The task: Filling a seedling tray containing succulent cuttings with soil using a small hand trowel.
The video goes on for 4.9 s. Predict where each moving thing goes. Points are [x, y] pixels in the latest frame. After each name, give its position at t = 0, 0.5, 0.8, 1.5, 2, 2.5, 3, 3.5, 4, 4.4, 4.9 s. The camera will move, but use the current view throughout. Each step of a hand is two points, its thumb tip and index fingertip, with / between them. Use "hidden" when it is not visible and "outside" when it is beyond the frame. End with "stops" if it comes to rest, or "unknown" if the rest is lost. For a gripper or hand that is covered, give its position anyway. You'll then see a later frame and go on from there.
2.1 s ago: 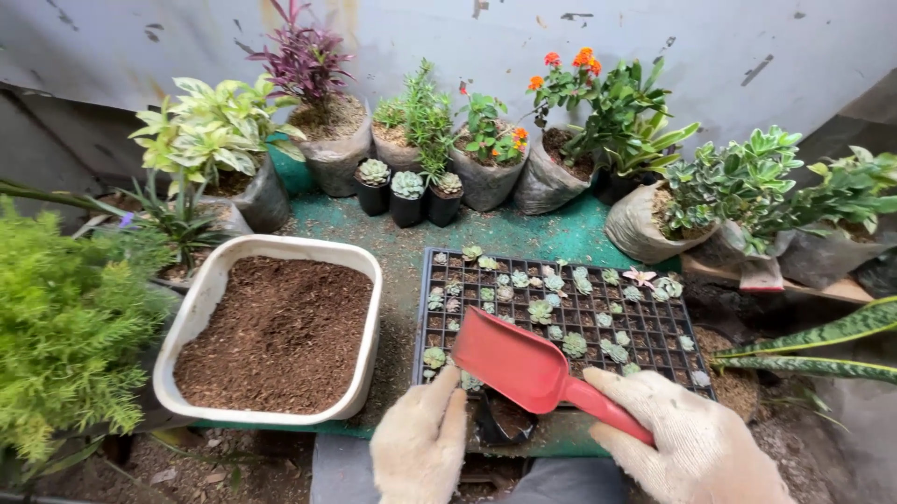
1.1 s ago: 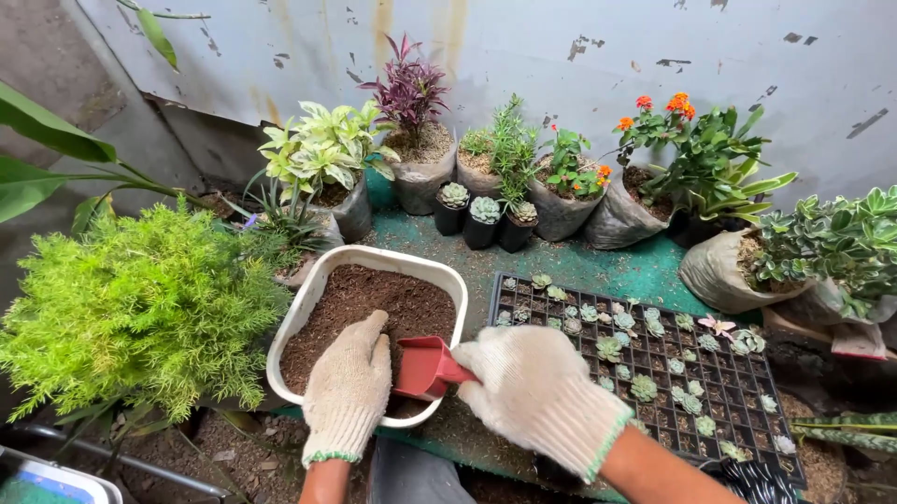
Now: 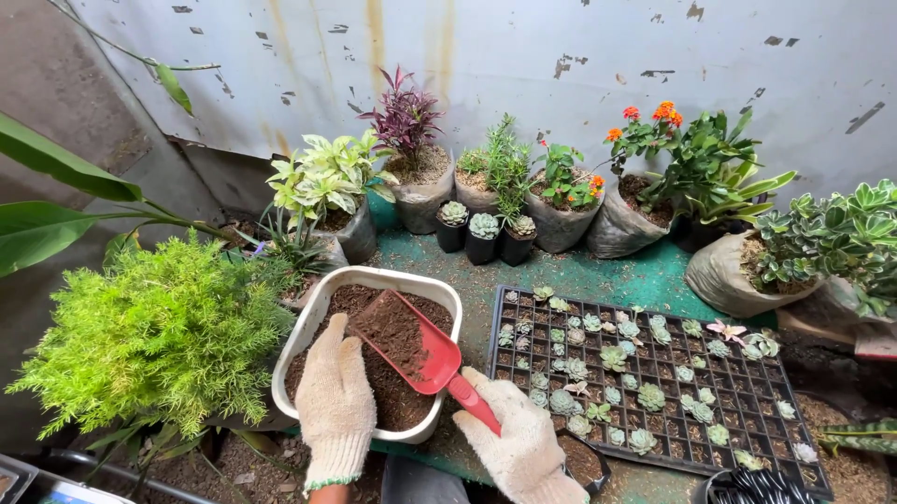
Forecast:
red plastic hand trowel: [428, 356] [590, 411] [660, 466] [637, 465] [600, 398] [390, 344] stops
left hand: [350, 345]/[340, 322] [442, 399]/[435, 358] [570, 469]/[532, 430] [555, 465]/[540, 428] [554, 464]/[543, 423] [555, 463]/[540, 437] [555, 443]/[551, 421] [560, 441]/[559, 433] [560, 446]/[555, 449] [569, 474]/[531, 438] [559, 452]/[558, 436]
right hand: [462, 423]/[465, 372] [648, 482]/[635, 427] outside/[713, 476] [707, 503]/[683, 451] [682, 472]/[665, 403] [484, 368]/[477, 317] [599, 455]/[595, 446] [578, 446]/[577, 440] [581, 442]/[579, 441] [581, 442]/[592, 448] [593, 469]/[601, 452]

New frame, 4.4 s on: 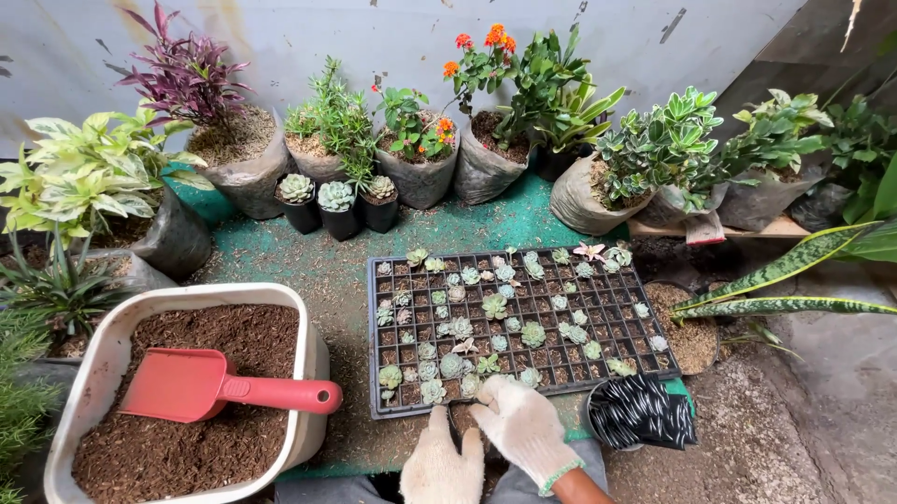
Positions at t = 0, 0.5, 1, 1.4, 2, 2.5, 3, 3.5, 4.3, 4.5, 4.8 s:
small black plastic planting bag: [465, 423] [479, 433] [477, 442] [483, 437] [480, 441] [481, 437] [484, 437] [480, 438] [480, 426] [481, 427] [485, 437]
left hand: [470, 437]/[430, 413] [455, 420]/[453, 404] [460, 421]/[456, 413] [457, 430]/[457, 424] [470, 427]/[466, 417] [461, 452]/[455, 441] [460, 436]/[457, 429] [462, 431]/[459, 428] [482, 430]/[441, 404] [459, 428]/[442, 409] [464, 428]/[463, 412]
right hand: [473, 405]/[485, 406] [488, 429]/[494, 408] [477, 412]/[478, 404] [496, 416]/[500, 420] [490, 415]/[490, 413] [491, 412]/[493, 413] [484, 425]/[492, 404] [480, 424]/[488, 411] [498, 416]/[502, 432] [498, 417]/[514, 444] [497, 424]/[495, 410]

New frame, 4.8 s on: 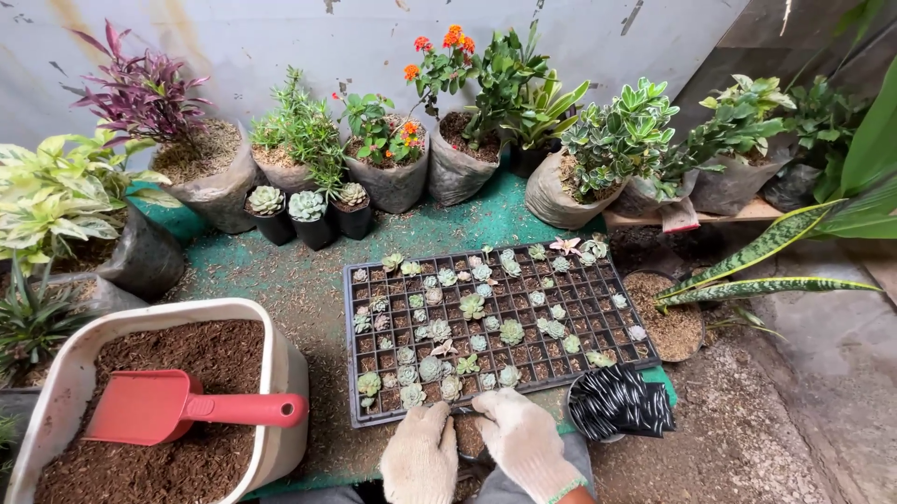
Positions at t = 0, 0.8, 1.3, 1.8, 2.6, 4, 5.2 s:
right hand: [480, 419]/[478, 405] [476, 412]/[466, 403] [462, 420]/[477, 413] [473, 419]/[477, 407] [474, 424]/[481, 401] [465, 421]/[480, 407] [480, 415]/[481, 414]

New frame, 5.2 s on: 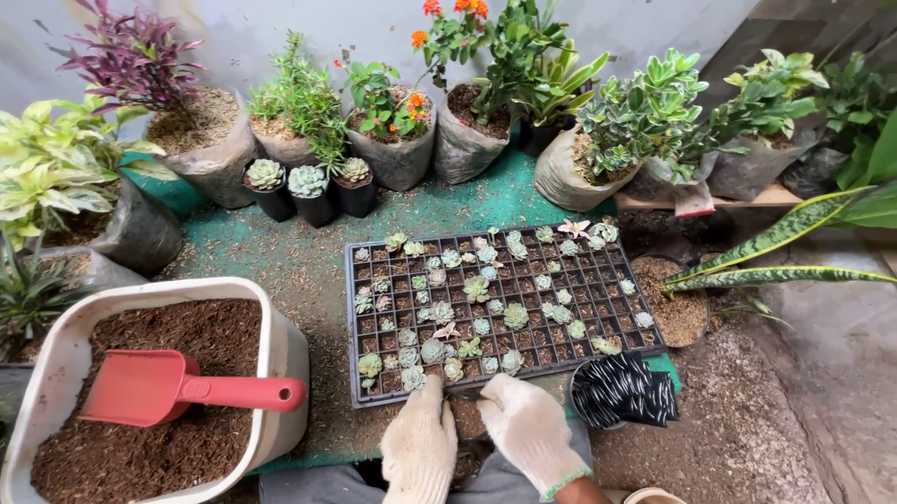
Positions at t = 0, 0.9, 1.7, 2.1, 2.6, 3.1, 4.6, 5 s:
right hand: [484, 399]/[484, 398] [470, 398]/[477, 391] [462, 413]/[486, 388] [462, 411]/[486, 389] [465, 407]/[480, 397] [469, 414]/[489, 393] [484, 383]/[495, 394] [468, 387]/[474, 362]

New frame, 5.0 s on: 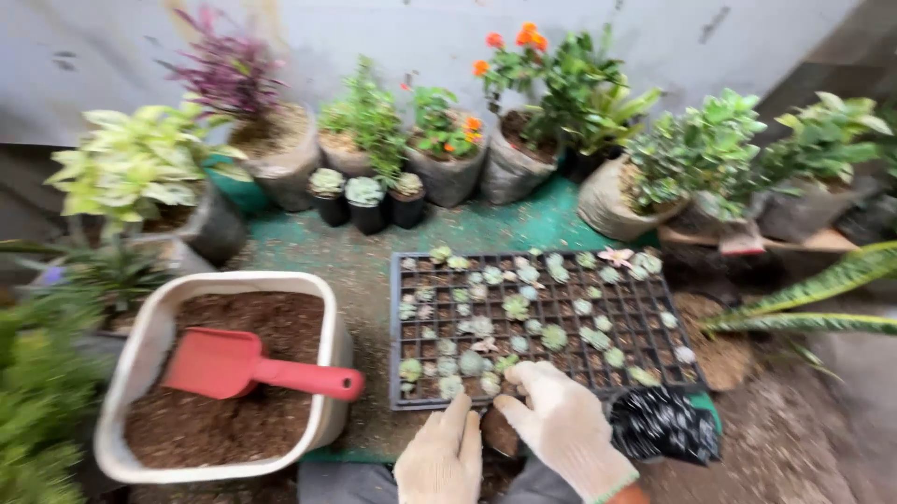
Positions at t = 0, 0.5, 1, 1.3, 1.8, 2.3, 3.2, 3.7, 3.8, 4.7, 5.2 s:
red plastic hand trowel: [252, 367] [240, 372] [267, 367] [267, 332] [293, 397] [294, 388] [588, 439] [578, 445] [578, 445] [556, 402] [284, 396]
left hand: [473, 423]/[464, 399] [148, 395]/[115, 370] [174, 383]/[154, 363] [202, 376]/[191, 359] [222, 369]/[212, 347] [184, 386]/[179, 349] [467, 431]/[465, 394] [487, 411]/[490, 384] [489, 410]/[491, 384] [463, 424]/[457, 387] [233, 386]/[223, 355]
right hand: [506, 404]/[512, 380] [313, 357]/[327, 352] [335, 351]/[346, 352] [332, 322]/[362, 329] [336, 424]/[324, 414] [347, 440]/[335, 393] [646, 494]/[618, 451] [630, 487]/[611, 441] [629, 485]/[612, 438] [614, 464]/[611, 401] [360, 387]/[382, 384]

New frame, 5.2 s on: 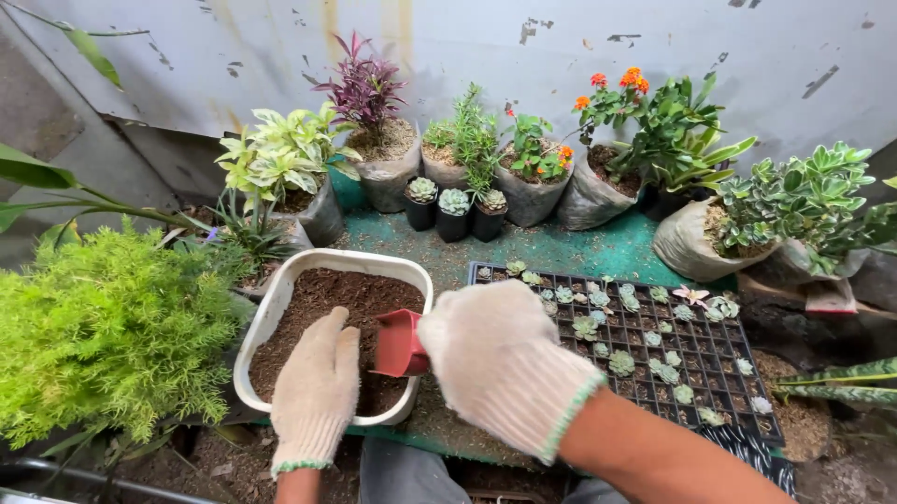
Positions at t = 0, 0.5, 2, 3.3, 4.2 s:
red plastic hand trowel: [404, 344] [392, 363] [405, 346] [635, 459] [630, 442]
left hand: [350, 335]/[338, 312] [348, 335]/[343, 319] [314, 334]/[307, 304] [550, 410]/[553, 395] [554, 420]/[554, 395]
right hand: [466, 348]/[482, 351] [421, 349]/[454, 370] [449, 407]/[445, 357] outside/[678, 466] [702, 491]/[677, 443]

